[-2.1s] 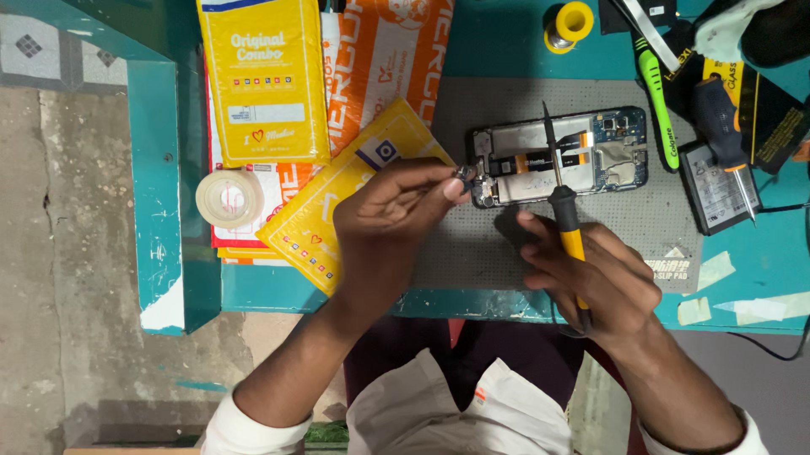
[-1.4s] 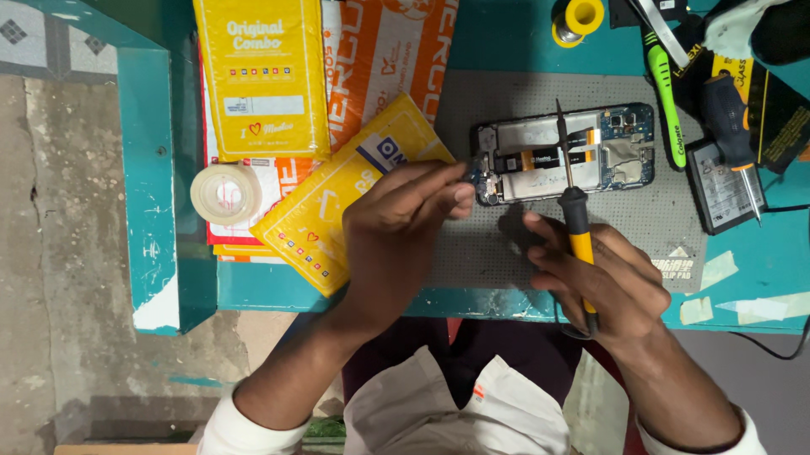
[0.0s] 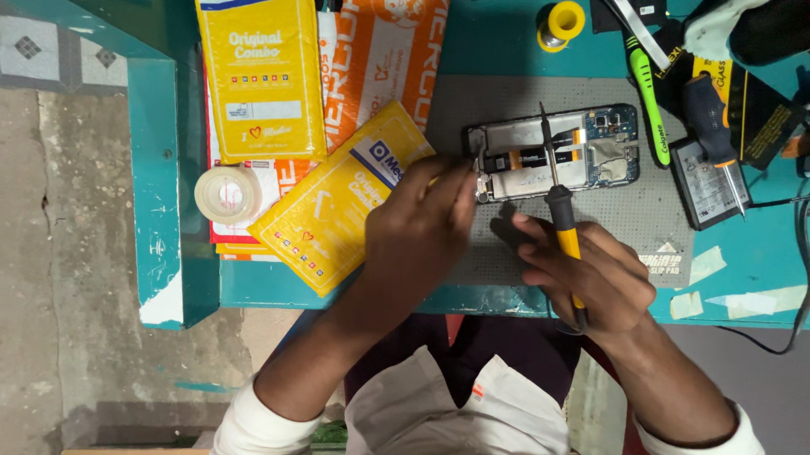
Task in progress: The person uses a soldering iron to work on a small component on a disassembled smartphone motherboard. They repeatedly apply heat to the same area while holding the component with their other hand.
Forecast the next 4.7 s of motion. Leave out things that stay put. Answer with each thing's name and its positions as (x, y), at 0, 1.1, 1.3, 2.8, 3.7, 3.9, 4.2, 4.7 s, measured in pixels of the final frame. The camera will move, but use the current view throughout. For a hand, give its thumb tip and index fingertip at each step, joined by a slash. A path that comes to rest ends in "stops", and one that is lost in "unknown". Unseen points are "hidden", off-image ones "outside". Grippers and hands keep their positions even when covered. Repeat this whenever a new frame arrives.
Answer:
yellow and black soldering iron: (562, 210) (526, 251) (526, 256) stops
small blue circuit board: (480, 179) (462, 160) stops
left hand: (472, 183)/(467, 166) (447, 167)/(444, 155) (448, 173)/(442, 158) stops
right hand: (515, 265)/(531, 245) (538, 276)/(533, 253) (541, 277)/(531, 253) (538, 269)/(531, 252) stops

